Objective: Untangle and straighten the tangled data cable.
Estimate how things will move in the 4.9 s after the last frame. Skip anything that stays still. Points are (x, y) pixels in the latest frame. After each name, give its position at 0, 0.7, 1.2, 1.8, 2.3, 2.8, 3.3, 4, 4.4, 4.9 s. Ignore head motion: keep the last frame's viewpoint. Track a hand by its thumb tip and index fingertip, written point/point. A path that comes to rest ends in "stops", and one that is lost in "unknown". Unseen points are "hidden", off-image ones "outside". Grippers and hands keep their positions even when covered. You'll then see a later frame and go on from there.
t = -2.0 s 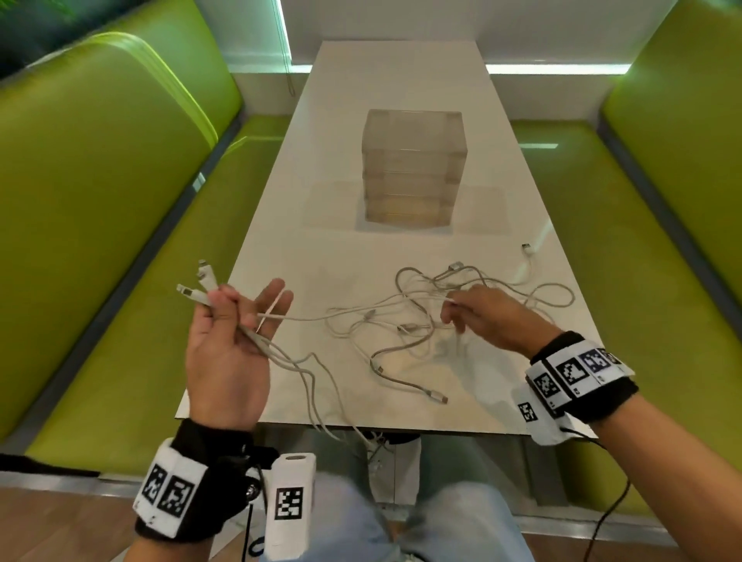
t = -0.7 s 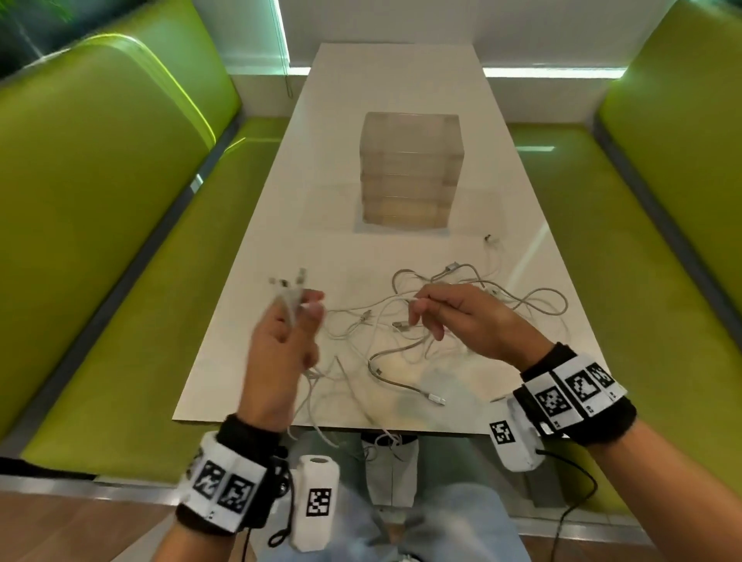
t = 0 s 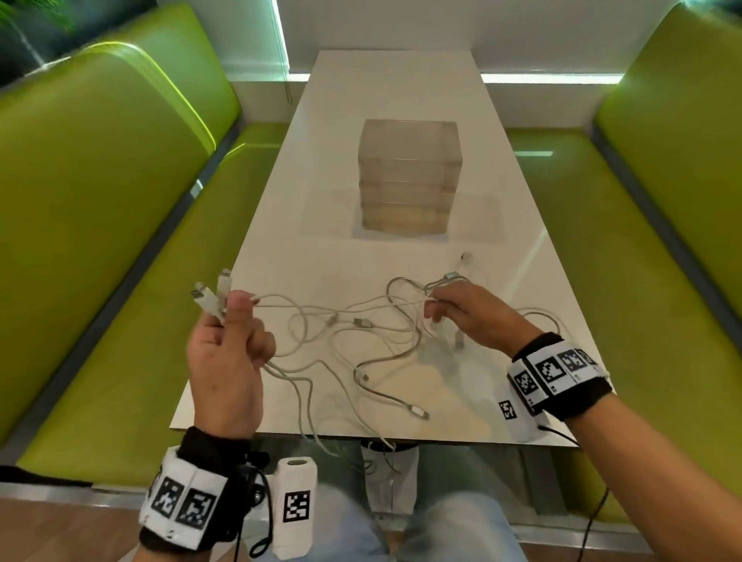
bunch of white data cables: (354, 324) (376, 333) (353, 329) (361, 322) (374, 353) (374, 341) (374, 347) (373, 349) (375, 349) (369, 346)
left hand: (238, 292)/(253, 307) (375, 315)/(379, 309) (282, 304)/(287, 315) (295, 311)/(298, 324) (366, 335)/(374, 347) (323, 329)/(339, 304) (289, 303)/(310, 315) (297, 312)/(317, 318) (311, 313)/(331, 317) (305, 304)/(327, 327)
right hand: (432, 304)/(429, 319) (386, 317)/(382, 332) (431, 299)/(427, 302) (460, 261)/(448, 264) (385, 369)/(378, 356) (376, 402)/(385, 396) (436, 555)/(458, 529) (436, 379)/(440, 378) (411, 407)/(400, 405) (328, 436)/(326, 423)

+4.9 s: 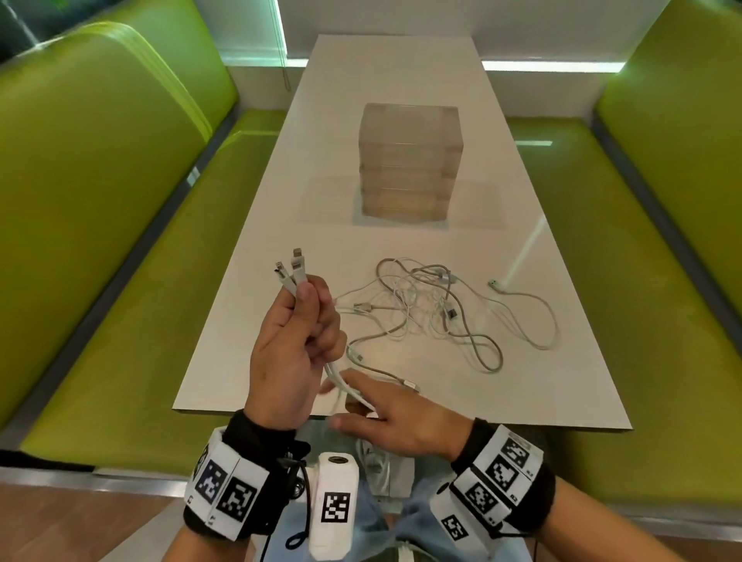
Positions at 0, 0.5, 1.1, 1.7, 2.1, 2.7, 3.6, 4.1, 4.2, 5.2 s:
bunch of white data cables: (371, 324) (371, 329) (362, 336) (353, 345) (326, 323) (347, 340) (339, 321) (329, 314) (337, 325) (334, 300)
left hand: (309, 281)/(331, 304) (316, 302)/(333, 302) (346, 308)/(367, 313) (340, 306)/(356, 311) (249, 282)/(266, 290) (337, 285)/(349, 294) (326, 283)/(335, 292) (321, 284)/(316, 290) (342, 287)/(335, 288) (352, 292)/(352, 291)
right hand: (330, 413)/(328, 401) (352, 382)/(357, 368) (435, 343)/(405, 345) (376, 351)/(359, 329) (395, 298)/(395, 317) (339, 312)/(354, 328) (348, 283)/(349, 295) (371, 289)/(362, 298) (357, 300)/(348, 307) (360, 301)/(354, 310)

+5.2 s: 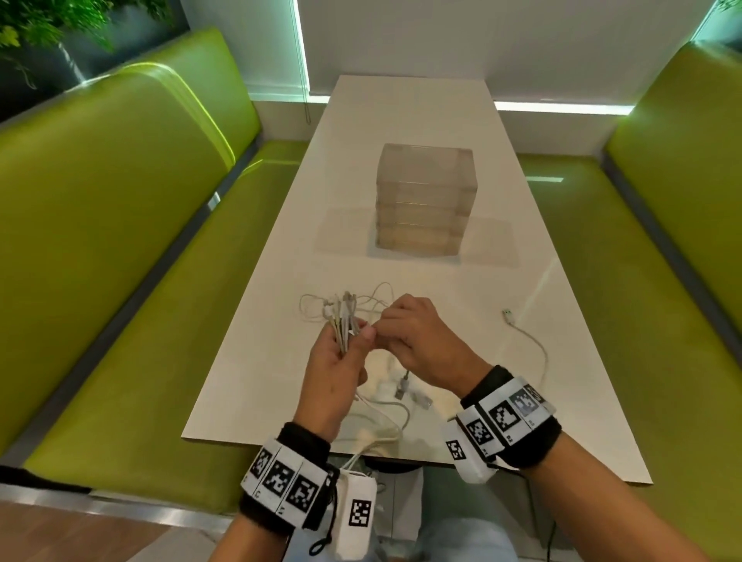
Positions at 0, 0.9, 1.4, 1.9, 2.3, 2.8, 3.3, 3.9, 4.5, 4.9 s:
bunch of white data cables: (348, 336) (324, 340) (332, 356) (345, 379) (337, 391) (321, 408) (319, 410) (356, 409) (359, 372) (381, 373)
left hand: (367, 329)/(367, 327) (305, 336)/(308, 344) (329, 352)/(331, 354) (346, 387)/(349, 348) (297, 344)/(315, 346) (287, 324)/(306, 342) (268, 321)/(285, 336) (344, 328)/(358, 347) (364, 356)/(368, 357) (403, 384)/(397, 386)
right hand: (374, 338)/(367, 346) (414, 346)/(409, 343) (420, 328)/(412, 305) (386, 399)/(376, 394) (416, 395)/(407, 392) outside/(348, 459) (418, 522)/(404, 454) (342, 419)/(333, 435) (420, 379)/(425, 378) (416, 373)/(425, 386)

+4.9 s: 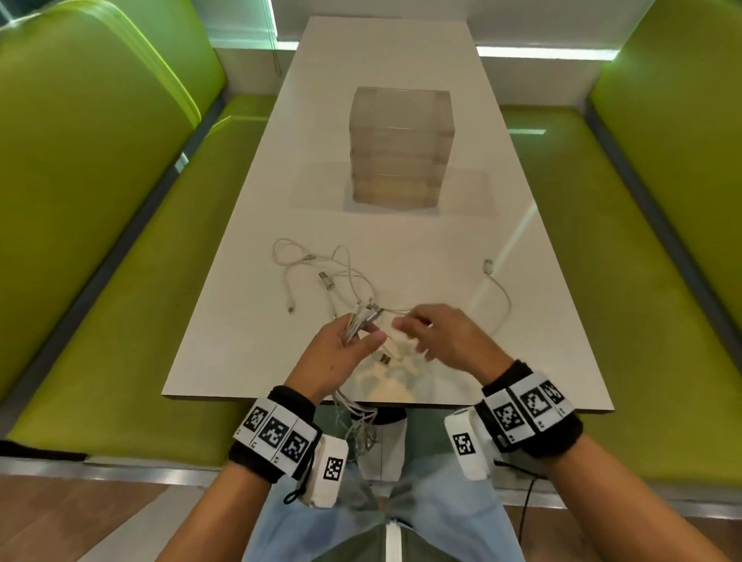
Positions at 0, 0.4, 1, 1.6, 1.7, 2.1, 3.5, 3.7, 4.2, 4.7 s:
bunch of white data cables: (359, 322) (354, 318) (347, 353) (279, 345) (295, 347) (352, 348) (336, 324) (334, 330) (335, 316) (257, 331)
left hand: (381, 331)/(376, 334) (356, 314)/(366, 333) (345, 309)/(368, 303) (208, 270)/(225, 278) (254, 271)/(277, 275) (345, 287)/(358, 307) (338, 290)/(348, 301) (341, 288)/(353, 292) (345, 310)/(348, 325) (226, 278)/(243, 293)
right hand: (394, 321)/(404, 333) (498, 305)/(496, 309) (359, 332)/(363, 335) (424, 269)/(421, 284) (415, 254)/(410, 269) (356, 271)/(358, 287) (357, 282)/(358, 300) (352, 304)/(353, 318) (350, 301)/(357, 321) (415, 265)/(418, 272)

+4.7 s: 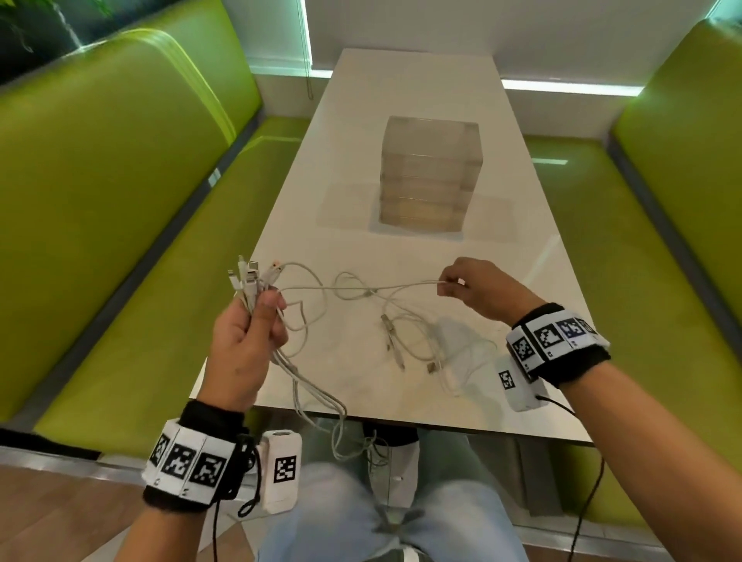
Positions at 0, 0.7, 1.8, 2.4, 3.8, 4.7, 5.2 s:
bunch of white data cables: (288, 342) (304, 348) (346, 390) (340, 380) (378, 380) (309, 371) (338, 381)
left hand: (266, 290)/(281, 305) (281, 288)/(298, 305) (359, 329)/(367, 346) (333, 297)/(344, 317) (381, 317)/(397, 324) (254, 283)/(273, 301) (309, 295)/(329, 311)
right hand: (440, 287)/(442, 294) (443, 256)/(432, 263) (397, 377)/(388, 369) (397, 425)/(399, 330) (391, 333)/(399, 332) (465, 311)/(461, 311) (468, 306)/(444, 288)

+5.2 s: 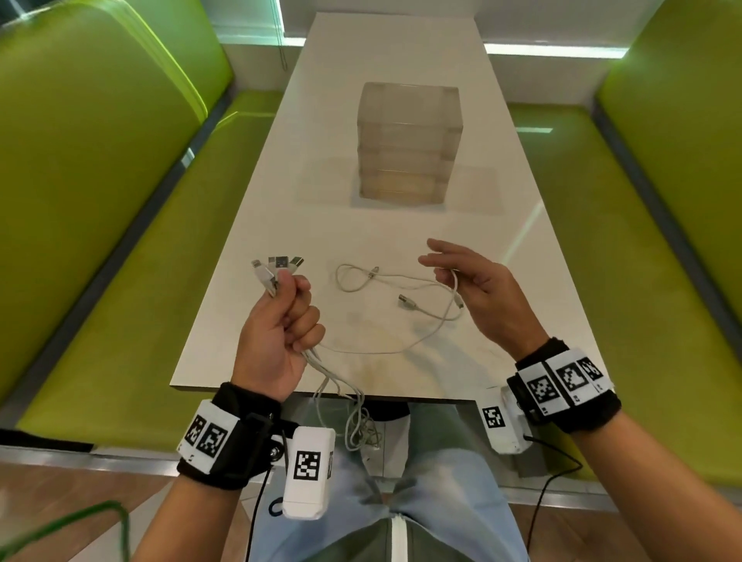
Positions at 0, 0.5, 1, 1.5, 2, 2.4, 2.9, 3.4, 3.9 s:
bunch of white data cables: (319, 359) (324, 360) (332, 357) (359, 363) (351, 348) (360, 344) (304, 337) (286, 341) (389, 349)
left hand: (283, 272)/(304, 289) (289, 267)/(311, 285) (303, 265)/(325, 288) (345, 275)/(354, 302) (338, 283)/(349, 288) (351, 284)/(372, 287) (254, 259)/(263, 268) (215, 253)/(228, 263) (382, 284)/(398, 299)
right hand: (449, 277)/(425, 261) (379, 417)/(377, 420) (385, 389)/(379, 324) (339, 385)/(343, 390) (441, 322)/(441, 322) (389, 299)/(386, 297) (394, 356)/(393, 381) (383, 444)/(373, 452) (363, 384)/(355, 349)

